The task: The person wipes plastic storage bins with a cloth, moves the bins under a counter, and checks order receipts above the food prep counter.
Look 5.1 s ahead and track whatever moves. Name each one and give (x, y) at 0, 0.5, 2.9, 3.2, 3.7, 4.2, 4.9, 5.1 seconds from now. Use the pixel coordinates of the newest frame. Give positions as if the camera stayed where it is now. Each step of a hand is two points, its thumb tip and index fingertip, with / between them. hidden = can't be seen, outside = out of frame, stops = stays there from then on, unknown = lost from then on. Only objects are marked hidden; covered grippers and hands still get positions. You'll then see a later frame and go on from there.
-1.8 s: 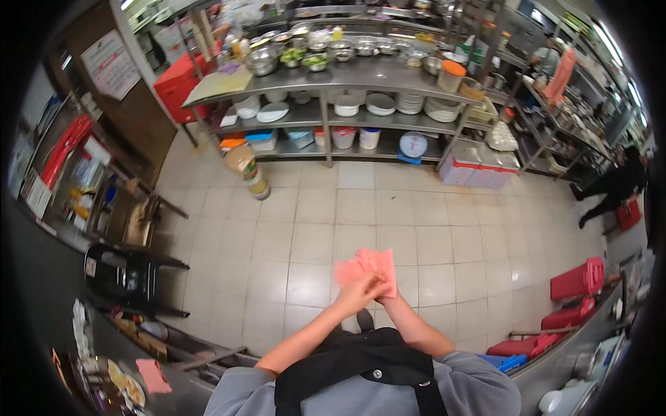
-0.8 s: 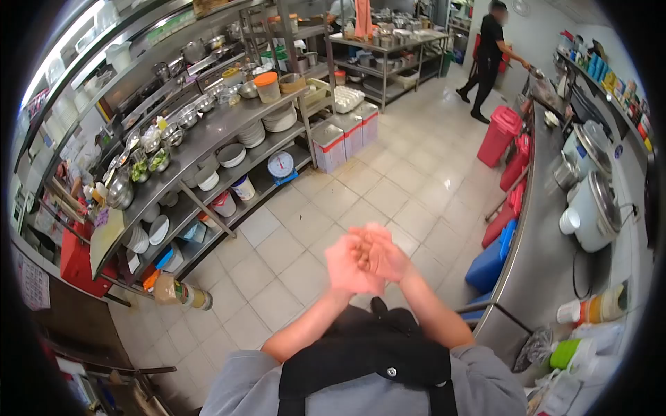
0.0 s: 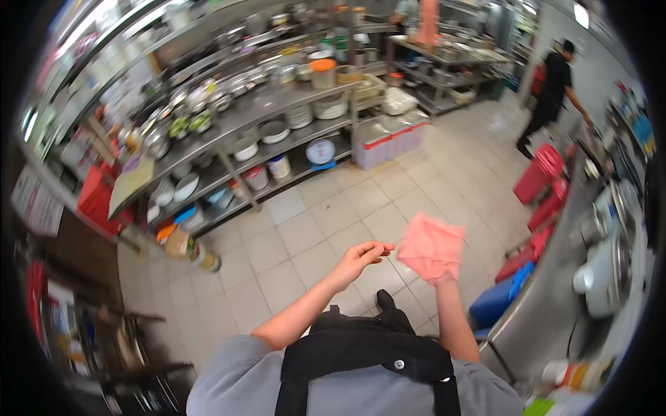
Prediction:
pink cleaning cloth: (431, 248) (315, 253) (391, 398) (334, 384) (285, 348) (230, 383) outside outside
left hand: (380, 250)/(391, 245) (338, 244)/(332, 229) (401, 386)/(377, 397) (423, 404)/(416, 397) (401, 415)/(386, 409) outside outside outside
right hand: (446, 238)/(431, 221) (342, 241)/(318, 234) outside (335, 403)/(315, 407) (269, 356)/(268, 362) (237, 394)/(223, 397) outside outside

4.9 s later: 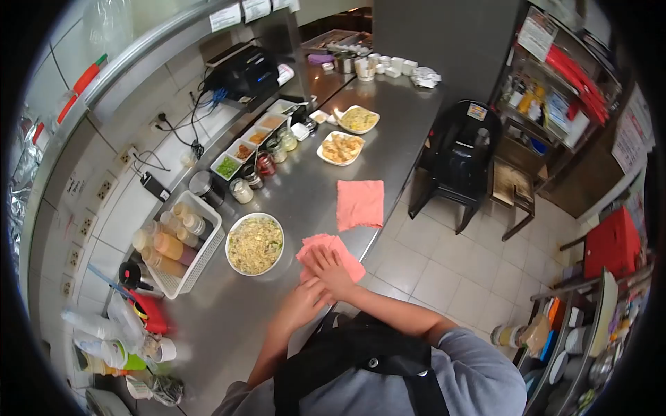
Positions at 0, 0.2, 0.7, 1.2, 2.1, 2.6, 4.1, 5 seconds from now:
pink cleaning cloth: (330, 259) (331, 240) (291, 191) (347, 356) (275, 372) (238, 408) outside hidden
left hand: (326, 296)/(326, 289) (324, 280)/(323, 276) (328, 279)/(323, 277) (391, 360)/(381, 363) (438, 394)/(434, 397) (417, 389)/(418, 387) outside unknown
right hand: (315, 283)/(309, 256) (313, 249)/(313, 226) (281, 199)/(273, 188) (352, 357)/(343, 368) (281, 383)/(254, 380) (252, 414)/outside outside unknown

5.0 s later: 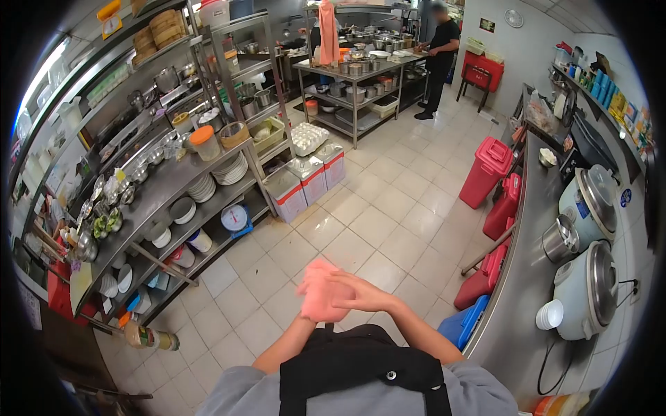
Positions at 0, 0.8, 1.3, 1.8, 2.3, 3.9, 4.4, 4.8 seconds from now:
pink cleaning cloth: (324, 291) (382, 298) (350, 281) (373, 282) (375, 265) (292, 265) (359, 266) (345, 229)
left hand: (327, 275)/(344, 270) (370, 307)/(379, 288) (358, 296)/(361, 278) (379, 284)/(387, 267) (347, 279)/(366, 282) (295, 276)/(294, 261) (326, 278)/(341, 279) (333, 214)/(355, 221)
right hand: (338, 301)/(330, 275) (385, 281)/(363, 275) (350, 278)/(345, 260) (390, 273)/(372, 257) (363, 264)/(357, 249) (326, 267)/(298, 273) (350, 263)/(345, 247) (384, 240)/(368, 237)

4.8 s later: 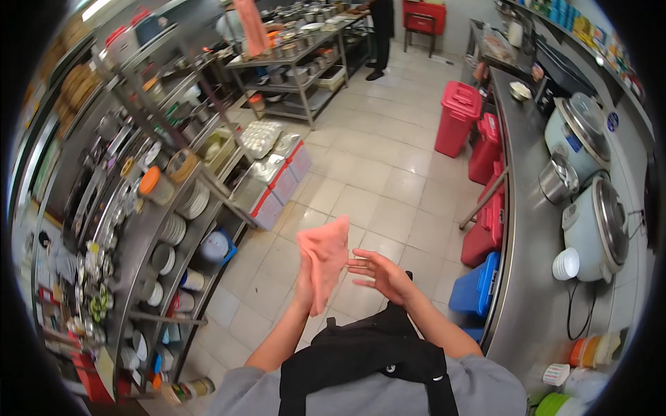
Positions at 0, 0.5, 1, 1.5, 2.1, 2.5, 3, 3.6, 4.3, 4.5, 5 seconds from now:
pink cleaning cloth: (324, 258) (500, 176) (518, 160) (517, 133) (509, 105) (509, 110) (483, 148) (474, 139) (424, 134) (437, 126) (479, 136)
red lidded bin labeled Vetsin: (458, 116) (458, 116) (458, 116) (458, 116) (457, 112) (455, 107) (443, 104) stops
red lidded bin labeled Iodize Salt: (485, 148) (485, 148) (485, 148) (485, 148) (485, 148) (485, 148) (490, 150) (486, 146) (447, 144) stops
left hand: (304, 248)/(332, 242) (473, 192)/(478, 195) (460, 109)/(462, 111) (464, 73)/(467, 80) (440, 106)/(443, 114) (435, 93)/(439, 101) (419, 82)/(419, 89) (422, 100)/(422, 102) (435, 112)/(433, 106) stops
right hand: (372, 259)/(353, 255) (512, 163)/(503, 161) (508, 155)/(520, 149) (511, 131)/(520, 128) (500, 105)/(508, 102) (509, 109)/(513, 111) (491, 150)/(490, 152) (482, 139)/(480, 142) (431, 134)/(432, 143) (440, 127)/(447, 132) (482, 133)/(485, 136)

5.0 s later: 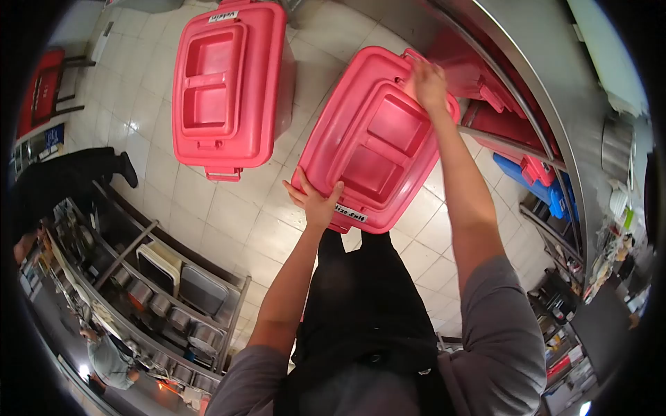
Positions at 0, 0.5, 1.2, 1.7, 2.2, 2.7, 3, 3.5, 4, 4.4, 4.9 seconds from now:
pink cleaning cloth: (419, 81) (299, 204) (358, 178) (418, 149) (403, 132) (393, 98) (465, 102) (464, 107) (312, 167) (384, 248) (417, 248)
left hand: (341, 184)/(296, 168) (250, 216)/(257, 203) (344, 185)/(331, 164) (358, 195)/(333, 164) (358, 194)/(332, 162) unknown
right hand: (418, 69)/(420, 61) (299, 207)/(289, 192) (361, 182)/(363, 179) (405, 144)/(411, 142) (396, 121)/(400, 121) (399, 98)/(396, 91) (461, 92)/(457, 83) (468, 104)/(465, 97) (311, 165)/(316, 148) (371, 250)/(367, 238) (412, 248)/(411, 234)

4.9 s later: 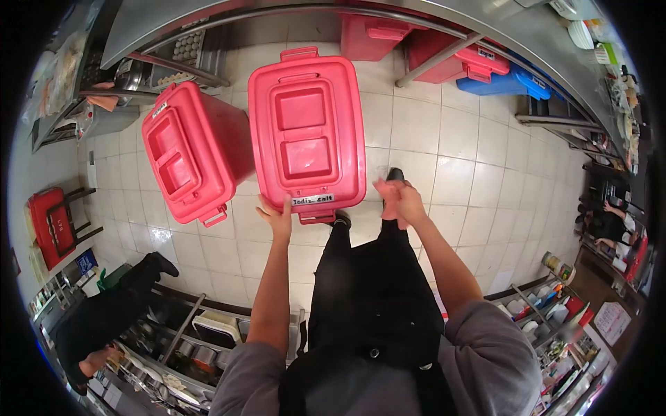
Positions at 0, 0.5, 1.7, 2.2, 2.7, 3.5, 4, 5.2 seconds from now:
pink cleaning cloth: (391, 199) (351, 161) (339, 74) (326, 62) (331, 114) (334, 45) (338, 93) (343, 148)
red lidded bin labeled Iodize Salt: (307, 133) (306, 132) (290, 125) (294, 122) (275, 127) (297, 123) (302, 126) (306, 128)
left hand: (286, 196)/(256, 196) (289, 189)/(262, 202) (256, 187)/(242, 186) (253, 189)/(241, 185) (259, 190)/(247, 186) (254, 190)/(243, 187) (256, 189)/(246, 185) (229, 192)/(229, 185)
right hand: (386, 202)/(377, 189) (348, 168)/(348, 141) (339, 72)/(333, 65) (335, 71)/(330, 62) (323, 113)/(322, 112) (342, 47)/(331, 46) (337, 103)/(336, 93) (347, 162)/(344, 152)

